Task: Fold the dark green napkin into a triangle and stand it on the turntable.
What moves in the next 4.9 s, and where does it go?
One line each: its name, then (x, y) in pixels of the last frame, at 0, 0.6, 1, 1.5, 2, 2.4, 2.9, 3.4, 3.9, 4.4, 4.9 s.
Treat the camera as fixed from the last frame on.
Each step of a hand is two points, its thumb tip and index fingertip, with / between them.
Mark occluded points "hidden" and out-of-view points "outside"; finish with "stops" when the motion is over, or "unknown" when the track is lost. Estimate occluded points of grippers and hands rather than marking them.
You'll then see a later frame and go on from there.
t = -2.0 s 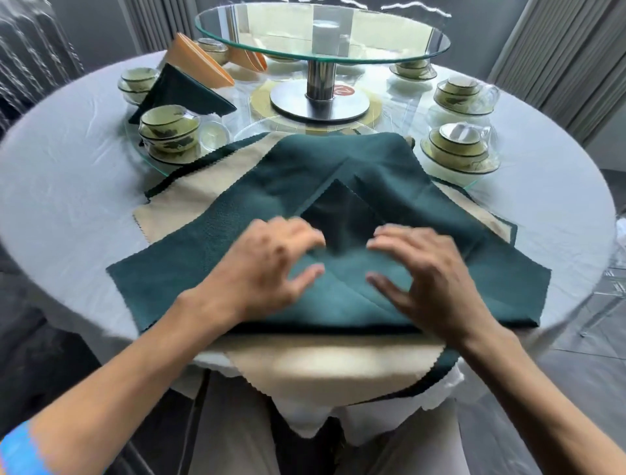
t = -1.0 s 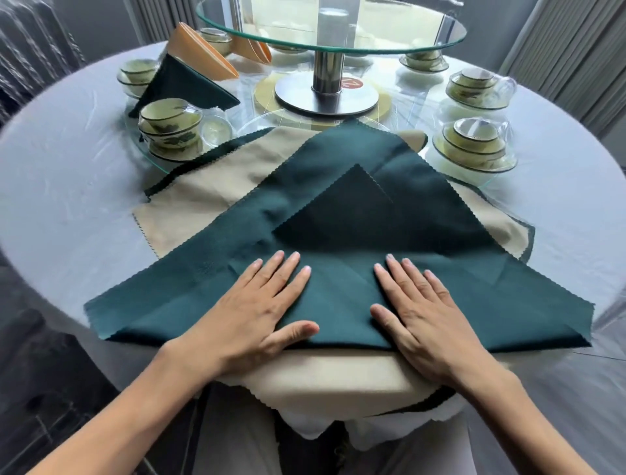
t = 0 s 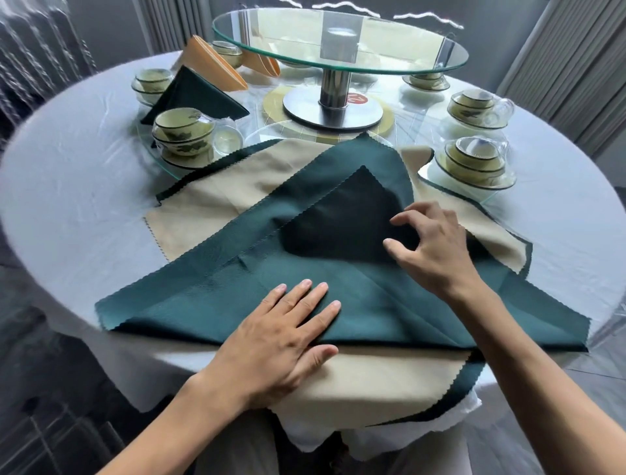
dark green napkin: (347, 260) (347, 261) (346, 244) (346, 245) (342, 261) (340, 258) (339, 258) (346, 253) stops
left hand: (331, 343)/(328, 304) (330, 341)/(327, 299) (313, 335)/(320, 295) (315, 340)/(322, 324) (325, 330)/(312, 319) (333, 328)/(316, 300) (329, 328)/(321, 292) (325, 327)/(318, 289) (330, 330)/(322, 292) (138, 334)/(151, 289) (111, 315)/(125, 302)
right hand: (385, 240)/(390, 224) (381, 239)/(389, 211) (385, 184)/(398, 161) (394, 183)/(398, 170) (388, 187)/(392, 177) (383, 189)/(394, 176) (375, 211)/(388, 177) (523, 319)/(535, 294) (352, 327)/(363, 294) (353, 328)/(364, 290) (337, 334)/(353, 291)

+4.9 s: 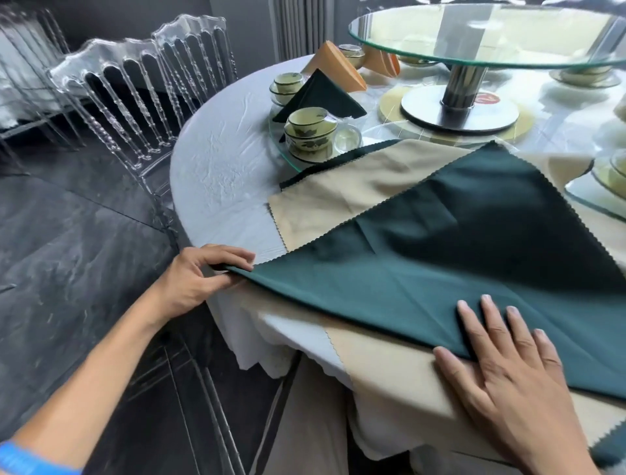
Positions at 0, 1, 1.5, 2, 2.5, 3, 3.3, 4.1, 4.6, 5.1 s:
dark green napkin: (469, 264) (450, 307) (453, 308) (454, 301) (450, 304) (451, 305) (446, 308) (452, 309) stops
left hand: (241, 281)/(252, 272) (385, 219)/(390, 222) (395, 230)/(393, 233) (396, 214)/(395, 216) (395, 208)/(389, 209) (327, 298)/(318, 268) (325, 284)/(318, 257) (326, 285)/(322, 281) (434, 395)/(422, 350) (329, 305)/(313, 263)
right hand: (443, 348)/(464, 308) (436, 369)/(456, 342) (433, 371)/(440, 360) (437, 366)/(429, 344) (427, 364)/(427, 336) (419, 365)/(430, 333) (420, 364)/(431, 330) (421, 367)/(431, 335) (430, 375)/(435, 338) (428, 374)/(435, 338)

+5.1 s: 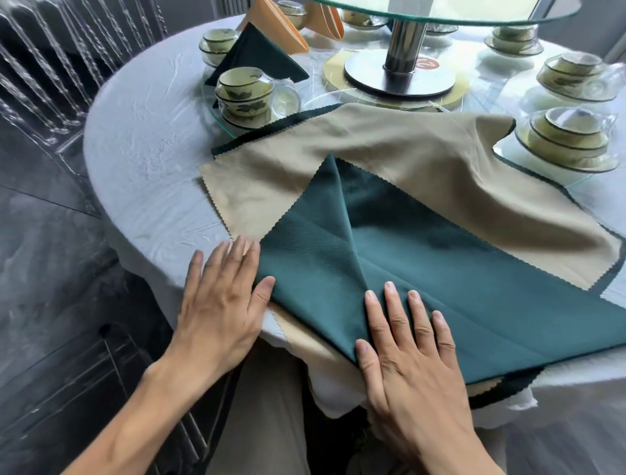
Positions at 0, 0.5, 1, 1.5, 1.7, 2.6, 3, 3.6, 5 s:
dark green napkin: (386, 269) (386, 269) (371, 265) (371, 272) (356, 250) (338, 242) (333, 241) (333, 241) (390, 303)
left hand: (267, 275)/(252, 233) (372, 364)/(360, 313) (367, 378)/(395, 318) (306, 341)/(335, 316) (314, 349)/(337, 333) (324, 361)/(355, 313) (326, 358)/(353, 313) (326, 360)/(353, 317) (395, 237)/(404, 240)
right hand: (367, 332)/(377, 298) (386, 378)/(376, 315) (622, 348)/(584, 314) (543, 229)/(538, 214) (424, 159)/(421, 153) (359, 151)/(355, 121) (369, 193)/(364, 172) (413, 304)/(408, 249) (472, 278)/(450, 265)

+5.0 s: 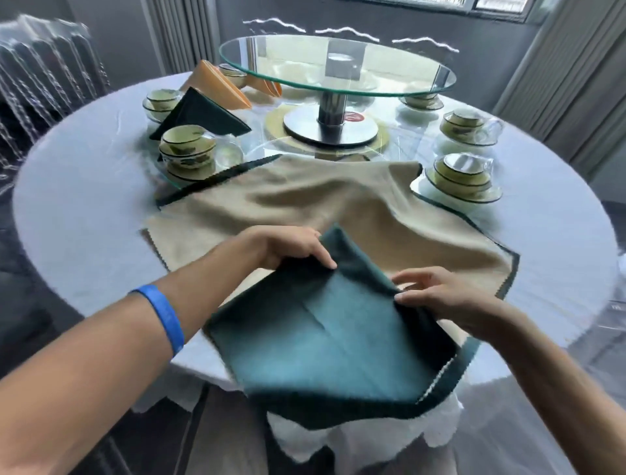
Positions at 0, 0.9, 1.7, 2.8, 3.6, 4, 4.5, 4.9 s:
dark green napkin: (333, 333) (342, 314) (345, 347) (353, 326) (356, 315) stops
left hand: (332, 272)/(339, 273) (286, 269)/(292, 264) (248, 303)/(260, 304) (337, 314)/(330, 302) (340, 377)/(364, 338) (370, 375)/(373, 335) (372, 401)/(364, 344) (358, 351)/(369, 320)
right hand: (395, 302)/(380, 292) (398, 276)/(395, 275) (404, 352)/(391, 345) (366, 293)/(366, 286) (394, 317)/(377, 292) (380, 331)/(365, 301) (388, 314)/(379, 274) (357, 381)/(352, 334)

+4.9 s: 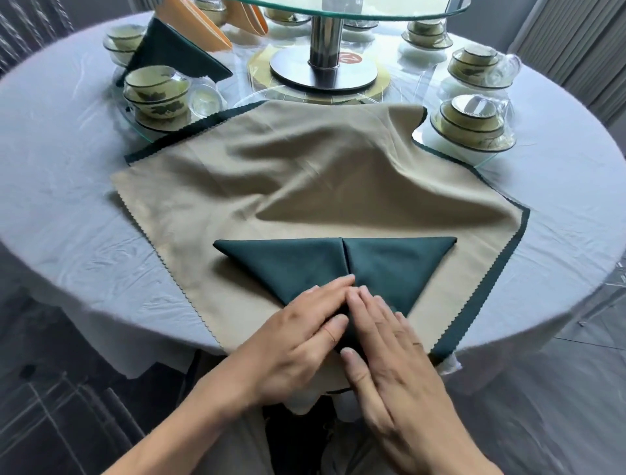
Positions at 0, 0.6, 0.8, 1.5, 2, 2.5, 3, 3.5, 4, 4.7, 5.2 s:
dark green napkin: (347, 274) (347, 274) (352, 276) (360, 269) (359, 284) (360, 281) (358, 281) (355, 281) (353, 275) (338, 278) (347, 285)
left hand: (349, 314)/(363, 281) (289, 258)/(300, 233) (325, 256)/(365, 256) (371, 236)/(410, 206) (347, 255)/(347, 257) (328, 313)/(335, 261) (312, 298)/(320, 260) (310, 299)/(319, 265) (319, 275)/(303, 237) (291, 279)/(297, 263) (320, 293)/(320, 289)
right hand: (347, 345)/(344, 295) (338, 352)/(345, 305) (339, 354)/(341, 308) (373, 287)/(386, 244) (393, 266)/(378, 228) (408, 322)/(399, 273) (422, 313)/(416, 286) (426, 300)/(420, 275) (429, 286)/(412, 252) (370, 275)/(378, 233) (391, 283)/(409, 257)

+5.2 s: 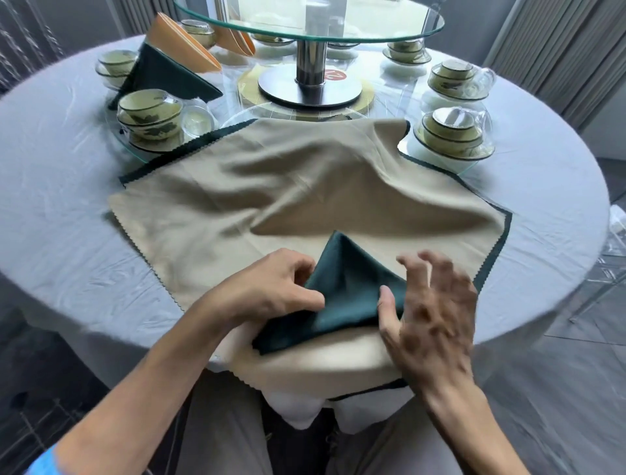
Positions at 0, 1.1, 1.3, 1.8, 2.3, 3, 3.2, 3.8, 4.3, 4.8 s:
dark green napkin: (342, 294) (334, 285) (332, 290) (355, 279) (385, 213) (450, 149) (430, 81) (268, 130) (255, 144) (260, 135)
stack of beige and green napkins: (313, 230) (313, 230) (313, 230) (313, 230) (308, 248) (310, 243) (325, 254) (301, 291) stops
left hand: (317, 303)/(316, 299) (316, 294)/(312, 257) (310, 296)/(304, 268) (325, 287)/(327, 269) (291, 125)/(285, 123) (288, 119)/(301, 109) (280, 185)/(302, 171) (238, 284)/(268, 291) (276, 201)/(266, 193) (240, 175)/(235, 170)
right hand: (384, 289)/(400, 264) (340, 282)/(337, 253) (352, 291)/(357, 250) (379, 276)/(381, 227) (400, 225)/(403, 237) (456, 163)/(454, 184) (449, 88)/(436, 111) (282, 132)/(280, 138) (266, 150)/(277, 174) (271, 173)/(279, 179)

